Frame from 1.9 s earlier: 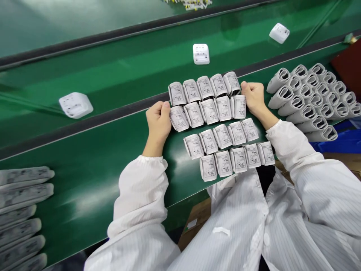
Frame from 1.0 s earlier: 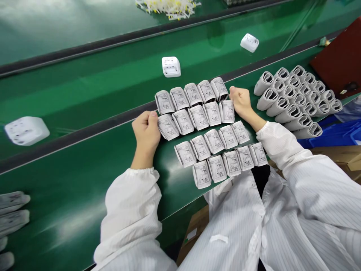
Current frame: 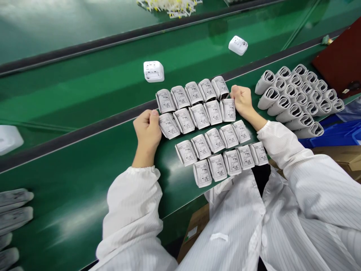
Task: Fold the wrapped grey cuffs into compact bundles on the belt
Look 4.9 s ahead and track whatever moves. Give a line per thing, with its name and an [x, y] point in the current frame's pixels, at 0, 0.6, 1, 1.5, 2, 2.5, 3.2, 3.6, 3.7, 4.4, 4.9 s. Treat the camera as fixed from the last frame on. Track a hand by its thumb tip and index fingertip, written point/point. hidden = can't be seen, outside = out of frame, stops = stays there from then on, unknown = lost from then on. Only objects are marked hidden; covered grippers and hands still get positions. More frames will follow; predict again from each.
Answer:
left hand: [155, 113]/[155, 124] [155, 113]/[154, 124] [155, 113]/[155, 124] [155, 112]/[157, 120] [175, 137]/[175, 144] [176, 134]/[172, 146] [172, 135]/[167, 147] [168, 138]/[171, 145] [169, 138]/[171, 145] [174, 137]/[174, 143] [174, 138]/[174, 143]
right hand: [228, 82]/[233, 99] [229, 81]/[234, 99] [228, 81]/[234, 99] [235, 80]/[233, 97] [233, 116]/[246, 120] [232, 113]/[251, 118] [238, 110]/[252, 116] [236, 109]/[252, 117] stops

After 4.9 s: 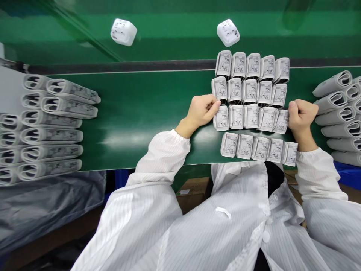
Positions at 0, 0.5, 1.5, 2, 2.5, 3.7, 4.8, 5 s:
left hand: [220, 103]/[212, 110] [211, 101]/[205, 109] [221, 107]/[207, 110] [219, 107]/[206, 110] [219, 107]/[207, 110] [219, 107]/[207, 110] [217, 107]/[206, 109] [216, 107]/[206, 109]
right hand: [288, 101]/[298, 116] [288, 100]/[298, 117] [286, 100]/[297, 116] [292, 104]/[297, 116] [294, 103]/[296, 116] stops

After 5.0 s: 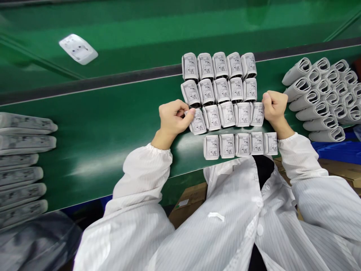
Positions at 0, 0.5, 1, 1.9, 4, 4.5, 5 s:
folded grey cuff: [243, 114] [243, 114] [243, 114] [237, 108] [16, 154] [18, 179] [18, 179]
folded grey cuff: [257, 114] [257, 114] [257, 114] [265, 109] hidden [250, 110] [246, 106]
three folded grey cuffs: [212, 117] [212, 117] [212, 117] [212, 117] [212, 117] [212, 117] [223, 111]
left hand: [193, 111]/[183, 115] [193, 111]/[183, 115] [195, 111]/[182, 115] [237, 115]/[239, 98] [44, 154]/outside [178, 119]/[172, 113] [208, 123]/[198, 118]
right hand: [266, 95]/[271, 106] [265, 95]/[270, 106] [266, 96]/[270, 106] [263, 114]/[267, 98] unknown

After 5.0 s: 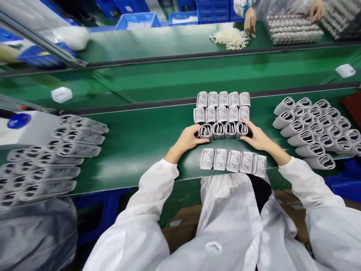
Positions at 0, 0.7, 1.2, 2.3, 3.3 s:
left hand: [210, 140]/[202, 136] [208, 135]/[197, 138] [207, 133]/[196, 137] [205, 136]/[196, 138] [210, 166]/[204, 147]
right hand: [239, 139]/[238, 118] [248, 138]/[247, 123] [242, 149]/[245, 128] [240, 149]/[241, 126] [256, 166]/[254, 144]

